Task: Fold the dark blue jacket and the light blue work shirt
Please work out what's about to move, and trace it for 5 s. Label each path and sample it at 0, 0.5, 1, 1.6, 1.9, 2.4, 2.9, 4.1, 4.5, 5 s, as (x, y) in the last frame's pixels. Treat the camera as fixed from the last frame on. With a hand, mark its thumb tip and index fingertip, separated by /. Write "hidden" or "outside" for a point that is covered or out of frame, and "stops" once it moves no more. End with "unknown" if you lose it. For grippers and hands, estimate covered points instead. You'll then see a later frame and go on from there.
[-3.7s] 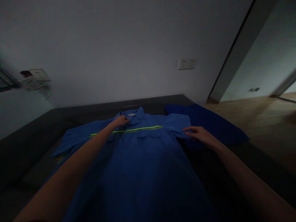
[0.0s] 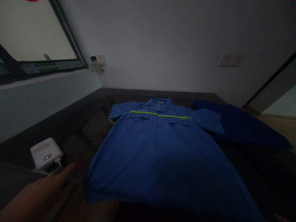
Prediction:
light blue work shirt: (156, 142) (156, 142) (155, 137) (155, 138) (154, 137) (154, 137) (155, 136) (154, 134) (154, 131) (156, 134)
left hand: (80, 176)/(80, 169) (163, 139)/(166, 136) (163, 137)/(169, 133) (164, 141)/(170, 135) (159, 129)/(158, 125) (158, 128)/(159, 122) (166, 157)/(173, 147) unknown

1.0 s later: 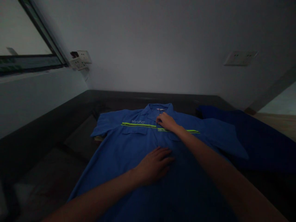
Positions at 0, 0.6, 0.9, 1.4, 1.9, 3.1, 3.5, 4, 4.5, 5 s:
light blue work shirt: (154, 154) (154, 155) (153, 155) (153, 156) (155, 157) (154, 156) (153, 147) (155, 149) stops
left hand: (167, 168)/(175, 160) (169, 174)/(177, 164) (161, 153)/(159, 145) (160, 152)/(160, 141) (176, 214)/(184, 192) unknown
right hand: (159, 123)/(157, 123) (158, 120)/(157, 120) (158, 120)/(157, 119) (158, 120)/(156, 119) (157, 122)/(155, 119) (156, 127)/(153, 123) (172, 106)/(172, 103) (174, 107)/(173, 105) (171, 109)/(173, 108) (173, 108)/(174, 107)

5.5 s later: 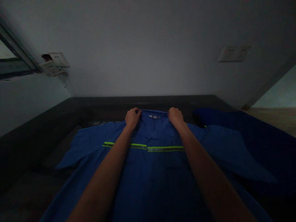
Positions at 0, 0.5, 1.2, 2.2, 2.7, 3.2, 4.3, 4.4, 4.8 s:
left hand: (141, 111)/(140, 111) (141, 113)/(139, 113) (140, 111)/(139, 112) (139, 112)/(139, 112) (137, 113)/(140, 111) (140, 118)/(139, 115) (149, 118)/(149, 115) (152, 115)/(154, 112) (160, 114)/(163, 110)
right hand: (168, 114)/(168, 114) (168, 115)/(168, 115) (170, 118)/(169, 115) (167, 114)/(167, 112) (168, 110)/(164, 108) (161, 117)/(159, 115) (167, 110)/(165, 109) stops

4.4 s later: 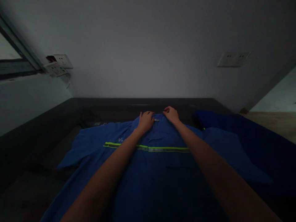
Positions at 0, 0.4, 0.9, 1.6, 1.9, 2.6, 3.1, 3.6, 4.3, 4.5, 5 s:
left hand: (152, 117)/(154, 114) (160, 116)/(163, 112) (161, 114)/(163, 114) (164, 115)/(165, 114) (164, 114)/(164, 115) (163, 114)/(164, 114) (163, 116)/(162, 116) (161, 122)/(163, 117) (143, 130)/(144, 123) (146, 139)/(146, 130) (144, 139)/(146, 131)
right hand: (164, 113)/(164, 111) (166, 114)/(164, 112) (166, 119)/(162, 120) (168, 115)/(165, 114) (169, 113)/(167, 113) (168, 118)/(167, 116) (165, 120)/(166, 117) (162, 125)/(163, 118) (160, 126)/(160, 119) (151, 138)/(154, 128) (152, 139)/(153, 130)

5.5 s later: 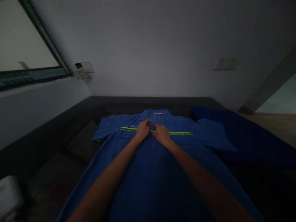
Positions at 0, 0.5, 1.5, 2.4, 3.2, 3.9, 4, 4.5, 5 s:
left hand: (147, 126)/(152, 123) (152, 130)/(153, 129) (154, 129)/(155, 129) (153, 129)/(154, 129) (152, 129)/(154, 126) (153, 128)/(152, 130) (153, 128)/(152, 130) (156, 129)/(153, 129) (155, 130)/(153, 130)
right hand: (152, 131)/(154, 129) (158, 131)/(157, 131) (158, 127)/(156, 127) (157, 129)/(156, 129) (155, 130)/(155, 130) (155, 127)/(156, 129) stops

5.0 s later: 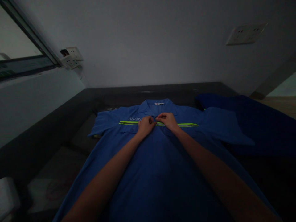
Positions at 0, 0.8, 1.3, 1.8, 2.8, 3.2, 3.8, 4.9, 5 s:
light blue work shirt: (154, 152) (156, 153) (155, 152) (155, 152) (157, 154) (157, 154) (157, 154) (155, 157) (155, 158)
left hand: (155, 123)/(153, 123) (154, 122)/(153, 123) (153, 122)/(153, 119) (153, 123)/(153, 119) (155, 125)/(159, 121) (154, 133)/(159, 123) (154, 133)/(159, 124) (150, 142)/(154, 140) (152, 143)/(155, 141)
right hand: (156, 120)/(156, 119) (156, 120)/(156, 120) (158, 119)/(158, 119) (158, 120)/(158, 121) (165, 133)/(164, 124) (167, 142)/(166, 130) (168, 143)/(166, 132) (162, 143)/(160, 142) (162, 143)/(160, 142)

